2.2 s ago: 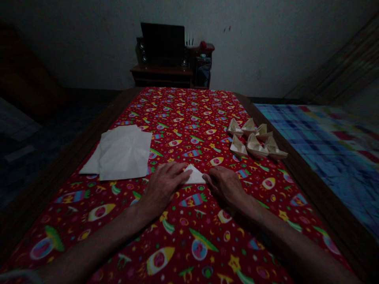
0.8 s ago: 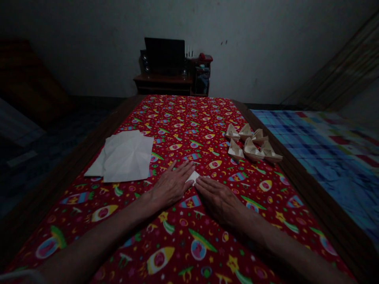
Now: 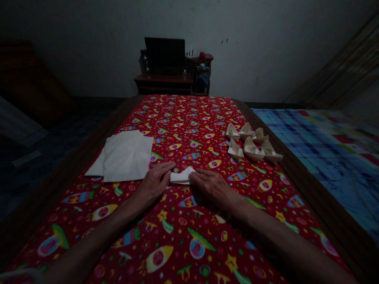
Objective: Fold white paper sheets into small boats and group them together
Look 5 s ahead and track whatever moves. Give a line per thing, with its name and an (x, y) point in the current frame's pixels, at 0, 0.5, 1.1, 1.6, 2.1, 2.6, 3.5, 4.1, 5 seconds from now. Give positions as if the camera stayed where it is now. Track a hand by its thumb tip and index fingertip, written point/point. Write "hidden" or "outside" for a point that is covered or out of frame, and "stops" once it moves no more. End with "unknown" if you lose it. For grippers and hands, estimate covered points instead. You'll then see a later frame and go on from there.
small folded white paper boat: (184, 177) (185, 169) (186, 175) (183, 181) stops
left hand: (171, 171)/(176, 165) (180, 177)/(183, 167) (178, 179)/(187, 167) (172, 181)/(184, 170) (174, 187)/(181, 181) (177, 189)/(183, 183) (176, 188)/(185, 178) (178, 185)/(175, 185) (172, 180)/(170, 184)
right hand: (195, 184)/(192, 182) (195, 175)/(194, 175) (194, 176)/(190, 172) (195, 180)/(193, 178) (190, 186)/(187, 183) (188, 190)/(187, 189) (192, 185)/(187, 184) (191, 178)/(194, 183) (192, 178)/(196, 181)

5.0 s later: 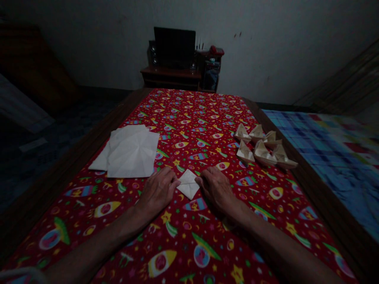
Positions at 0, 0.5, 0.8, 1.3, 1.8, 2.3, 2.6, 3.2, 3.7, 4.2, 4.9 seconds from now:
left hand: (177, 180)/(175, 184) (182, 178)/(175, 181) (182, 179)/(176, 182) (182, 181)/(182, 177) (177, 190)/(195, 182) (176, 199)/(194, 183) (183, 207)/(188, 186) (170, 181)/(171, 184) (194, 172)/(192, 186) (186, 179)/(191, 166) (186, 198)/(193, 196)
right hand: (198, 179)/(202, 183) (198, 179)/(203, 182) (199, 179)/(203, 183) (204, 180)/(205, 184) (206, 178)/(202, 179) (201, 184)/(194, 179) (207, 200)/(193, 186) (202, 198)/(193, 188) (190, 187)/(199, 193) (202, 177)/(202, 186) (201, 186)/(195, 186)

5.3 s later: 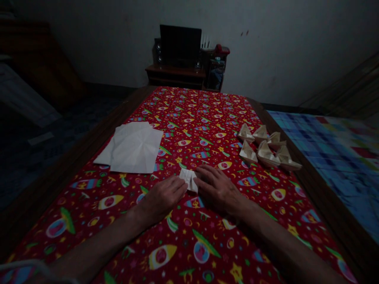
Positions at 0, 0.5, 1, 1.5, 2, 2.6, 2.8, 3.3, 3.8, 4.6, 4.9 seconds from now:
small folded white paper boat: (189, 179) (185, 178) (184, 177) (184, 181) (183, 179) (186, 179) (182, 179) (186, 178) (180, 181) (189, 171) (193, 177)
left hand: (183, 192)/(188, 189) (179, 189)/(181, 190) (176, 183)/(175, 188) (179, 190)/(174, 193) (180, 184)/(175, 187) (186, 196)/(191, 181) (184, 199)/(191, 183) (174, 199)/(183, 188) (169, 196)/(179, 189) (188, 173)/(190, 154) (184, 175)/(195, 161)
right hand: (202, 190)/(195, 182) (195, 182)/(192, 183) (193, 175)/(197, 179) (191, 175)/(197, 179) (190, 174)/(196, 178) (191, 173)/(195, 174) (191, 182)/(184, 178) (208, 190)/(194, 177) (189, 188)/(182, 184) (196, 176)/(192, 176) (202, 175)/(199, 175)

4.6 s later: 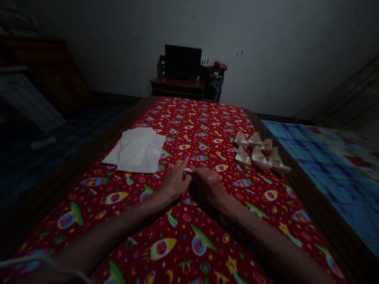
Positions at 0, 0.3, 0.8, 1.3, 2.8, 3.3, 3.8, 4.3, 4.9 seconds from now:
small folded white paper boat: (188, 172) (192, 178) (193, 178) (191, 178) (192, 185) (194, 186) (194, 186) (196, 187) (192, 177)
left hand: (187, 174)/(190, 157) (184, 176)/(194, 162) (189, 185)/(197, 179) (187, 197)/(197, 186) (192, 176)/(193, 177) (194, 178)/(193, 179) (193, 177)/(192, 179) (195, 178)/(192, 180) (183, 167)/(183, 170)
right hand: (195, 176)/(191, 177) (200, 176)/(198, 176) (200, 183)/(193, 176) (202, 188)/(193, 179) (195, 179)/(194, 178) (196, 177)/(197, 180) (197, 178)/(198, 181) (197, 178)/(199, 181) (203, 170)/(205, 174)

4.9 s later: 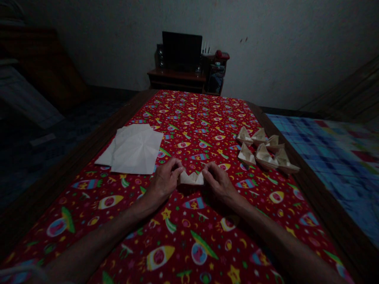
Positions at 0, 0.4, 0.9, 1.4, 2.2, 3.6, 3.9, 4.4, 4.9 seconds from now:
left hand: (182, 168)/(182, 171) (177, 167)/(178, 167) (177, 171)/(184, 169) (197, 193)/(202, 175) (193, 194)/(200, 179) (184, 174)/(186, 170) (183, 173)/(185, 171) (184, 176)/(188, 177) (185, 170)/(185, 163)
right hand: (204, 171)/(205, 175) (209, 169)/(211, 173) (208, 174)/(211, 176) (208, 174)/(209, 177) (200, 191)/(190, 177) (204, 180)/(201, 174) (208, 177)/(206, 177) (204, 183)/(204, 186) (207, 175)/(207, 177)

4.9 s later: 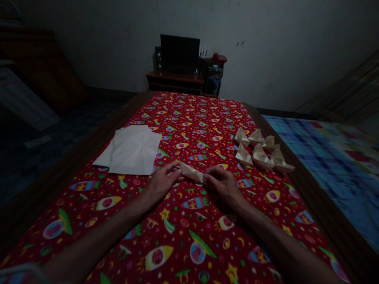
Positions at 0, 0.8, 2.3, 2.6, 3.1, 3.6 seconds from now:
small folded white paper boat: (191, 174) (193, 175) (198, 181) (198, 183) (197, 183) (199, 180)
left hand: (183, 170)/(183, 164) (187, 173)/(186, 172) (196, 187)/(198, 185) (194, 186)/(196, 190) (194, 184)/(196, 187) (192, 183)/(197, 179)
right hand: (206, 175)/(205, 177) (203, 180)/(201, 182) (202, 185)/(203, 195) (200, 185)/(199, 194) (200, 186)/(195, 191) (204, 181)/(201, 187)

